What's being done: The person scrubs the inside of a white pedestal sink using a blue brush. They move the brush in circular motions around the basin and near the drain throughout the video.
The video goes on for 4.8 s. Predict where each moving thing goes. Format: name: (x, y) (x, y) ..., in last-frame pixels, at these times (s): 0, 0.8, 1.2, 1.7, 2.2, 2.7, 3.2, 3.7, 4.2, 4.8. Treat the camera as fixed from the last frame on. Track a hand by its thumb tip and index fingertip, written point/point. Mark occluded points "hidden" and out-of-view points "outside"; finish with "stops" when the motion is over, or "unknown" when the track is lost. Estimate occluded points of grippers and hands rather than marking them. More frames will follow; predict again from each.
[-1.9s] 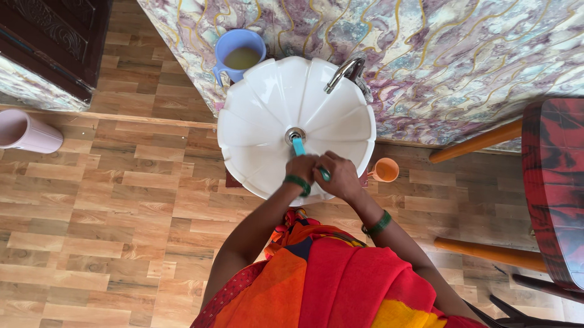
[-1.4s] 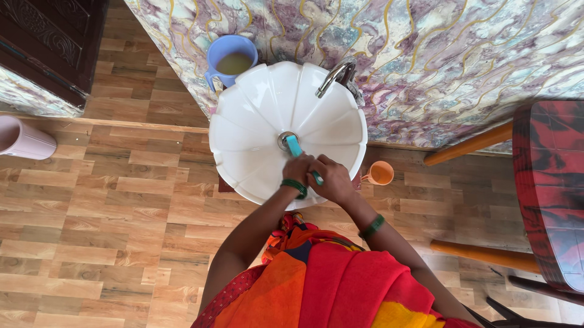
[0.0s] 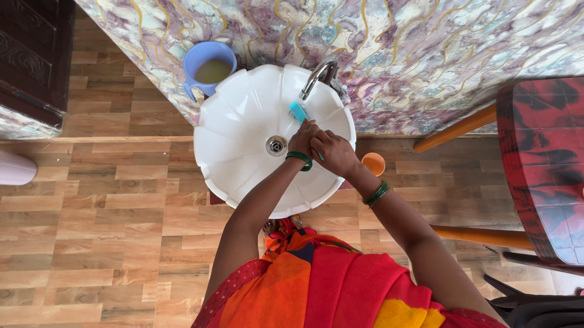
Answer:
blue scrub brush: (300, 115) (293, 153) (292, 195) (272, 162) (253, 150) (244, 168) (239, 150) (234, 105) (254, 147) (274, 139)
left hand: (319, 138)/(318, 133) (311, 169)/(310, 167) (314, 213)/(311, 210) (298, 175)/(293, 175) (280, 165)/(274, 164) (279, 183)/(272, 181) (266, 169)/(264, 173) (256, 130)/(255, 131) (275, 171)/(272, 168) (287, 167)/(287, 162)
right hand: (312, 152)/(317, 148) (311, 176)/(314, 174) (313, 224)/(316, 220) (292, 179)/(295, 177) (278, 170)/(278, 168) (279, 182)/(279, 182) (266, 179)/(268, 174) (254, 145)/(252, 137) (278, 186)/(272, 180) (291, 181)/(285, 175)

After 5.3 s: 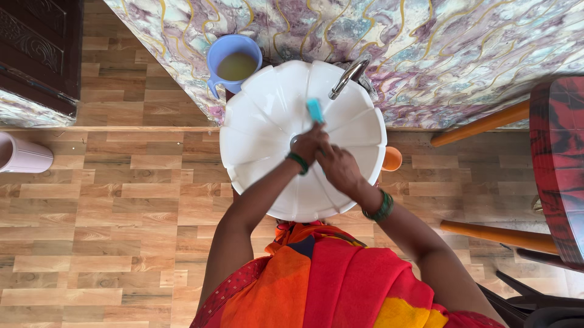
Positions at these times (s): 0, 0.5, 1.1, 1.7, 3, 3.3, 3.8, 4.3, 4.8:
blue scrub brush: (316, 114) (327, 95) (350, 162) (353, 200) (317, 192) (300, 186) (298, 206) (280, 166) (276, 160)
left hand: (321, 144)/(324, 140) (333, 130)/(337, 123) (354, 187)/(357, 181) (369, 222)/(362, 219) (342, 212)/(334, 211) (322, 198)/(316, 197) (330, 218)/(320, 218) (308, 181)/(302, 180) (301, 178)/(295, 176)
right hand: (327, 163)/(321, 158) (335, 150)/(332, 145) (359, 204)/(356, 200) (381, 240)/(374, 239) (345, 228)/(344, 217) (324, 213)/(324, 209) (338, 231)/(335, 230) (313, 195)/(311, 191) (303, 193)/(301, 188)

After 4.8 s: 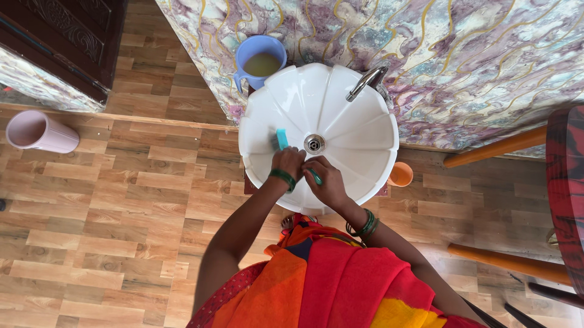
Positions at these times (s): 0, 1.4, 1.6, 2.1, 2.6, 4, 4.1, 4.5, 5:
blue scrub brush: (283, 141) (318, 158) (318, 154) (334, 152) (342, 190) (309, 183) (307, 183) (293, 142) (288, 134)
left hand: (306, 163)/(300, 161) (336, 177)/(335, 175) (333, 175)/(334, 169) (346, 171)/(349, 159) (356, 213)/(356, 209) (329, 205)/(324, 203) (324, 207)/(321, 204) (307, 164)/(306, 163) (302, 155)/(300, 155)
right hand: (306, 172)/(304, 168) (337, 187)/(338, 182) (337, 185)/(338, 181) (346, 182)/(350, 177) (359, 228)/(363, 224) (334, 213)/(336, 211) (330, 214)/(332, 211) (312, 177)/(313, 172) (310, 172)/(303, 165)

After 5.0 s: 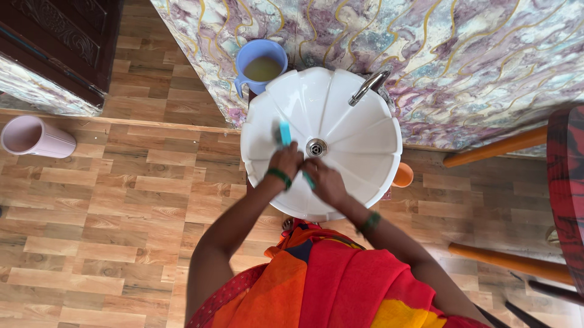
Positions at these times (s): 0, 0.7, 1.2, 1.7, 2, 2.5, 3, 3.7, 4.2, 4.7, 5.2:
blue scrub brush: (286, 137) (290, 96) (319, 131) (344, 113) (359, 133) (362, 167) (334, 155) (332, 166) (330, 189) (317, 192) (299, 157)
left hand: (300, 157)/(298, 158) (306, 130)/(304, 128) (325, 162)/(326, 157) (350, 140)/(356, 129) (360, 162)/(367, 157) (362, 190)/(368, 185) (339, 174)/(342, 168) (342, 180)/(341, 177) (345, 206)/(342, 202) (350, 214)/(336, 207) (327, 175)/(318, 175)
right hand: (308, 176)/(301, 168) (316, 149)/(306, 139) (330, 177)/(323, 169) (353, 151)/(346, 146) (359, 176)/(354, 170) (364, 204)/(361, 201) (348, 189)/(343, 186) (350, 190)/(354, 188) (349, 214)/(353, 214) (351, 214)/(352, 212) (332, 176)/(332, 172)

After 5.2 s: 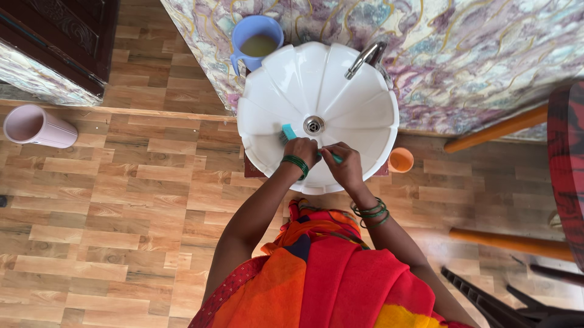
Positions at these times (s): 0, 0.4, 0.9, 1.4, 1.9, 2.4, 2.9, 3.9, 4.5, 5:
blue scrub brush: (290, 134) (294, 152) (287, 155) (282, 115) (282, 137) (316, 159) (311, 123) (366, 141) (339, 139) (315, 119)
left hand: (320, 153)/(311, 154) (323, 173)/(314, 172) (324, 173)/(312, 172) (308, 137)/(303, 137) (308, 164)/(302, 158) (339, 182)/(333, 180) (324, 146)/(324, 143) (369, 165)/(371, 157) (351, 160)/(352, 157) (327, 138)/(325, 139)
right hand: (324, 151)/(323, 148) (323, 174)/(325, 171) (326, 174)/(325, 171) (307, 141)/(309, 132) (307, 166)/(308, 157) (332, 177)/(337, 175) (321, 146)/(323, 142) (348, 160)/(358, 157) (342, 155)/(344, 150) (324, 137)/(326, 136)

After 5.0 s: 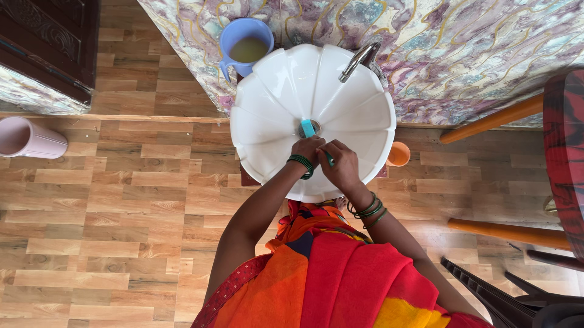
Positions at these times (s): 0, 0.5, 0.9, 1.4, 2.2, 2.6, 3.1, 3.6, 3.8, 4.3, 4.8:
blue scrub brush: (308, 131) (308, 155) (306, 152) (289, 137) (276, 129) (274, 153) (280, 147) (273, 78) (299, 120) (303, 78) (330, 114)
left hand: (322, 148)/(320, 148) (325, 174)/(321, 175) (331, 170)/(324, 171) (309, 156)/(306, 156) (297, 156)/(295, 151) (301, 173)/(297, 171) (300, 169)/(297, 167) (293, 111)/(290, 105) (312, 148)/(315, 140) (317, 110)/(317, 106) (338, 141)/(340, 139)
right hand: (319, 151)/(321, 150) (314, 180)/(317, 179) (323, 168)/(327, 169) (306, 162)/(306, 158) (298, 163)/(299, 157) (304, 190)/(298, 176) (304, 188)/(299, 176) (306, 138)/(292, 123) (323, 170)/(309, 154) (326, 131)/(315, 118) (338, 159)/(330, 150)

